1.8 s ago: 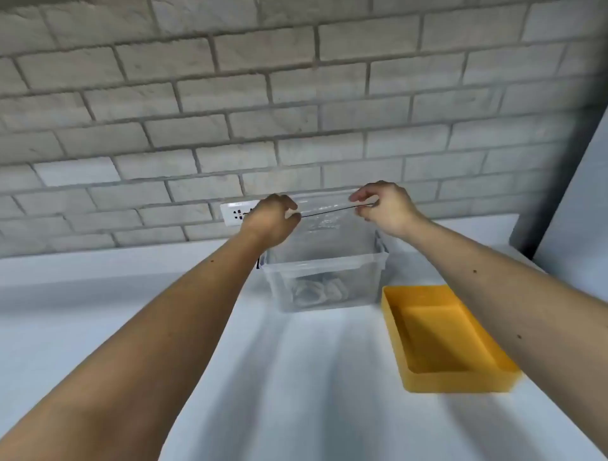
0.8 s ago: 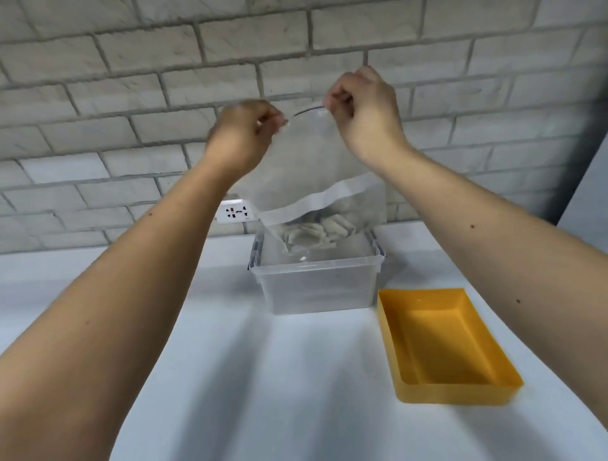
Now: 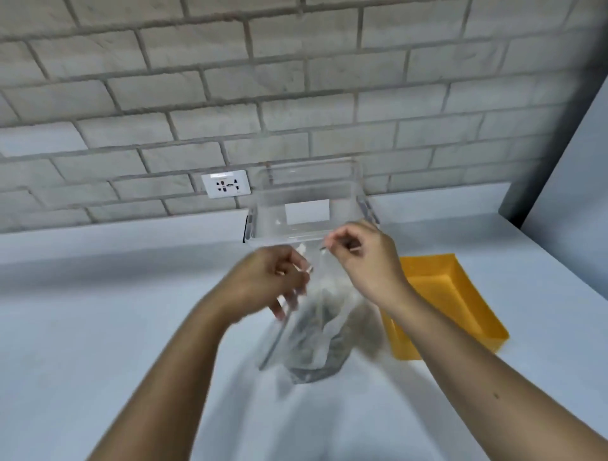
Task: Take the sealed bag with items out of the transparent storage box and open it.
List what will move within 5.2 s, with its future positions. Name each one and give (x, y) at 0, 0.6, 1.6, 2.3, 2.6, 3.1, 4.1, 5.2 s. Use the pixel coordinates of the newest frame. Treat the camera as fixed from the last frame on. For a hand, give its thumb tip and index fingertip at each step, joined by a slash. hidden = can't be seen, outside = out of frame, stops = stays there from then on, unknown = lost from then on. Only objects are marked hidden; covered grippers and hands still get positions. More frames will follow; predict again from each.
clear zip bag of sachets: (315, 323) (323, 344) (316, 336) (317, 335) (322, 323) (323, 304) (315, 295) (322, 331)
left hand: (301, 279)/(304, 274) (340, 321)/(349, 278) (327, 258)/(333, 261) (308, 254)/(315, 249) (315, 282)/(313, 294) (318, 302)/(314, 316) (289, 295)/(308, 292) (276, 296)/(307, 319)
right hand: (329, 243)/(328, 243) (346, 260)/(342, 253) (346, 250)/(339, 254) (337, 267)/(339, 282) (336, 277)/(340, 284) (331, 292)/(329, 285) (349, 282)/(331, 285) (352, 289)/(351, 314)

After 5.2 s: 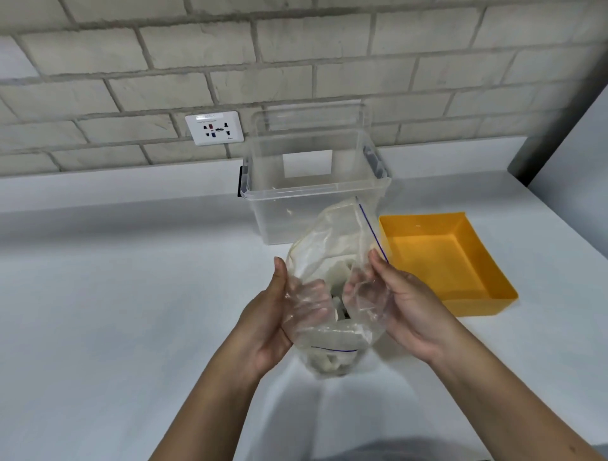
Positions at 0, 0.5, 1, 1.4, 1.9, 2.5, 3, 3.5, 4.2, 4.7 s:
clear zip bag of sachets: (334, 295) (314, 299) (324, 322) (323, 322) (327, 314) (318, 306) (317, 317) (315, 309) (323, 321) (314, 342)
left hand: (282, 256)/(315, 280) (271, 251)/(284, 257) (305, 240)/(307, 246) (290, 303)/(267, 317) (283, 289)/(317, 297) (255, 273)/(261, 281) (283, 269)/(264, 307) (303, 262)/(298, 263) (276, 283)/(278, 298) (313, 273)/(301, 289)
right hand: (370, 250)/(369, 277) (351, 289)/(348, 278) (341, 279)/(330, 267) (348, 285)/(356, 285) (358, 277)/(347, 289) (360, 270)/(355, 263) (366, 255)/(366, 283) (332, 291)/(332, 293) (359, 294)/(370, 291) (322, 285)/(323, 287)

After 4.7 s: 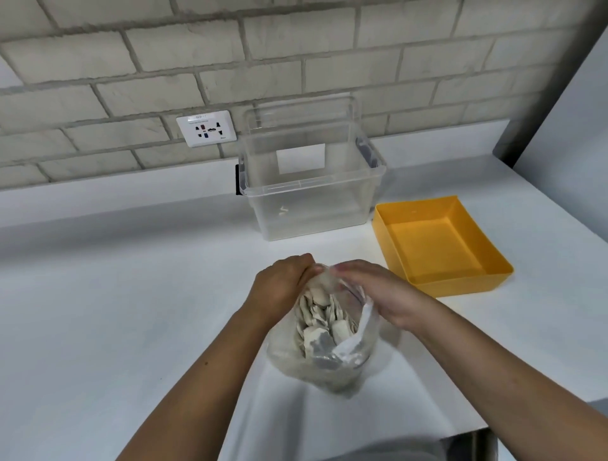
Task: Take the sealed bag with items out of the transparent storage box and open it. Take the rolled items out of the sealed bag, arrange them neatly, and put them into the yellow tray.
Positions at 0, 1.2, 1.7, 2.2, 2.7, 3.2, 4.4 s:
clear zip bag of sachets: (325, 329) (325, 291) (324, 290) (324, 286) (324, 282) (327, 277) (328, 283)
long white sachet: hidden hidden hidden hidden hidden (344, 277) (327, 274)
left hand: (318, 263)/(308, 279) (262, 266)/(291, 274) (299, 299)/(300, 277) (291, 316)/(296, 264) (293, 309)/(292, 259) (344, 291)/(342, 272) (318, 266)/(330, 272)
right hand: (329, 273)/(329, 276) (369, 248)/(365, 260) (350, 302)/(340, 268) (356, 304)/(346, 250) (359, 299)/(347, 248) (361, 277)/(359, 252) (340, 267)/(344, 266)

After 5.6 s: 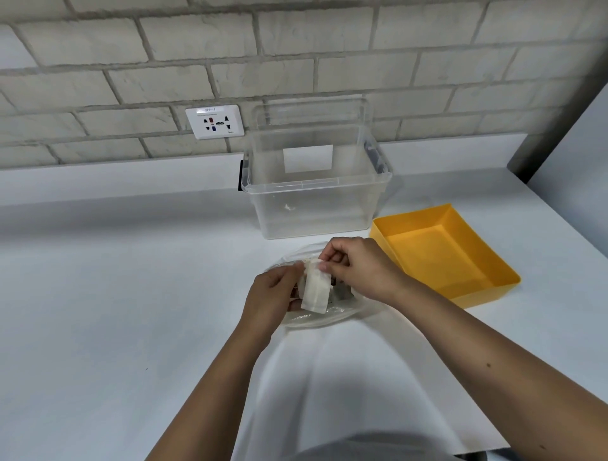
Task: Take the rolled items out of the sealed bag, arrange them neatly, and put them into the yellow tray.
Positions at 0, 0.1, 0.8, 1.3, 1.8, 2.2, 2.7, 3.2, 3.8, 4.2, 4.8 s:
small white sachet: hidden hidden hidden hidden hidden (341, 283) (347, 278) (423, 238) (389, 237) (388, 232) (395, 219)
gray and white sachet: (340, 287) (340, 287) (336, 278) (324, 296) (310, 291) (291, 274) (296, 272) (360, 252) (361, 232) (363, 233) (368, 241)
long white sachet: (316, 290) (316, 290) (297, 283) (301, 293) (307, 311) (294, 292) (298, 292) (362, 273) (362, 252) (364, 253) (370, 262)
left hand: (302, 267)/(314, 278) (316, 275)/(317, 280) (287, 270)/(291, 273) (297, 275)/(302, 284) (313, 294)/(315, 286) (289, 274)/(290, 275) (294, 272)/(295, 274) (356, 254)/(356, 260) (356, 234)/(359, 236) (357, 235)/(361, 236) (365, 243)/(362, 250)
right hand: (318, 264)/(320, 263) (318, 265)/(320, 264) (336, 271)/(343, 268) (323, 291)/(312, 280) (304, 276)/(295, 259) (343, 285)/(341, 283) (347, 273)/(349, 276) (428, 226)/(425, 230) (387, 227)/(386, 229) (388, 225)/(393, 226) (393, 211)/(398, 210)

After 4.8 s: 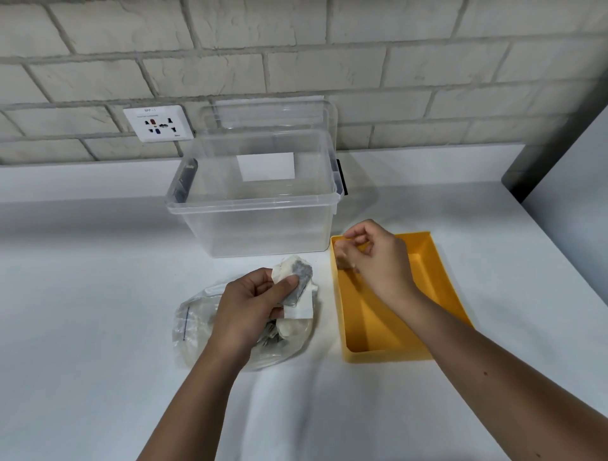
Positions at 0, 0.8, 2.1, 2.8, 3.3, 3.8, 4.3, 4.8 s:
gray and white sachet: (295, 280) (308, 309) (343, 259) (342, 251) stops
long white sachet: (299, 304) (316, 333) (288, 297) (319, 288) (315, 288) (305, 297) (299, 285) (296, 285)
left hand: (294, 280)/(293, 287) (298, 300)/(309, 308) (283, 286)/(291, 283) (295, 278)/(306, 288) (307, 288)/(312, 292) (297, 278)/(314, 283) (309, 287)/(305, 272) (307, 284)/(305, 264)
right hand: (340, 239)/(347, 237) (318, 297)/(326, 285) (341, 248)/(349, 245) (329, 269)/(334, 271) (326, 270)/(329, 267) (314, 287)/(317, 283) (339, 257)/(319, 264) (321, 276)/(323, 259)

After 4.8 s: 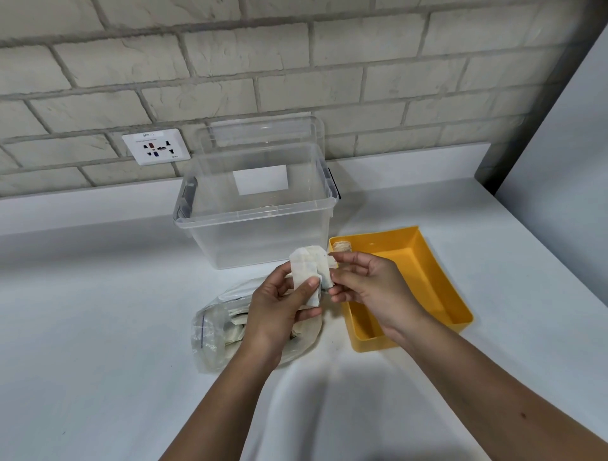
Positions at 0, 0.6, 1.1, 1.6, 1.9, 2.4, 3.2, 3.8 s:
small white sachet: (327, 270) (355, 273) (344, 262) (344, 255) stops
small white and gray sachet: (308, 256) (307, 275) (312, 274) (322, 277) (356, 267) (347, 269) (346, 263) (346, 263)
long white sachet: (306, 282) (290, 292) (292, 291) (300, 294) (308, 293) (309, 288) (358, 274) (351, 278)
left hand: (316, 281)/(311, 263) (301, 276)/(305, 280) (302, 277)/(308, 282) (313, 281)/(317, 286) (305, 301)/(316, 287) (305, 292)/(301, 275) (339, 279)/(331, 271) (309, 267)/(311, 261)
right hand: (328, 271)/(328, 256) (357, 269)/(359, 264) (344, 258)/(350, 252) (327, 279)/(331, 276) (361, 269)/(364, 266) (345, 272)/(352, 267) (364, 270)/(366, 272) (351, 269)/(361, 254)

